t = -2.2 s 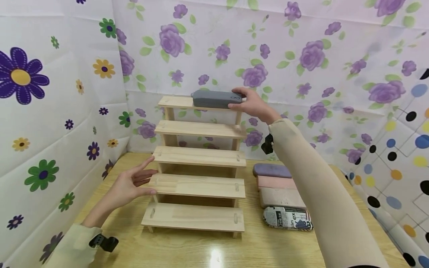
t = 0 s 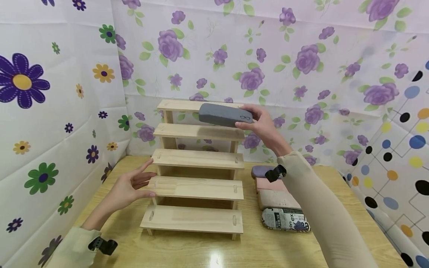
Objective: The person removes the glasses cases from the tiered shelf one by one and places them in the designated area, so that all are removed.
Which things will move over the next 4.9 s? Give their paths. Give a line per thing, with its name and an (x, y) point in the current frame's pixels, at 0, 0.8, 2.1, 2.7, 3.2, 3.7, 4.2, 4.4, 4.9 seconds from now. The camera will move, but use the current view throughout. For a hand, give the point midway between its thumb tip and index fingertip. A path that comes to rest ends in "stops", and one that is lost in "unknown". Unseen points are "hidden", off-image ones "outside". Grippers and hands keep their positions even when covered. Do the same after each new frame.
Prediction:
gray glasses case: (225, 115) (233, 137) (263, 176) (292, 189) (317, 197) (331, 202) (338, 206) stops
right hand: (235, 117) (243, 137) (271, 174) (300, 187) (324, 195) (337, 200) (343, 204) (343, 205) (342, 209)

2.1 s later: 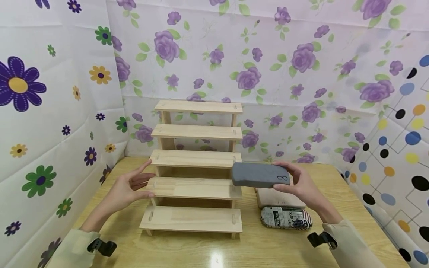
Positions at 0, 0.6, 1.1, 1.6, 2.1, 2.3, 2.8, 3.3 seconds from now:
gray glasses case: (261, 175) (290, 188) (315, 195) (329, 200) (336, 203) (336, 205) stops
right hand: (269, 173) (298, 185) (322, 193) (335, 198) (341, 202) (341, 202) (340, 206) (338, 210)

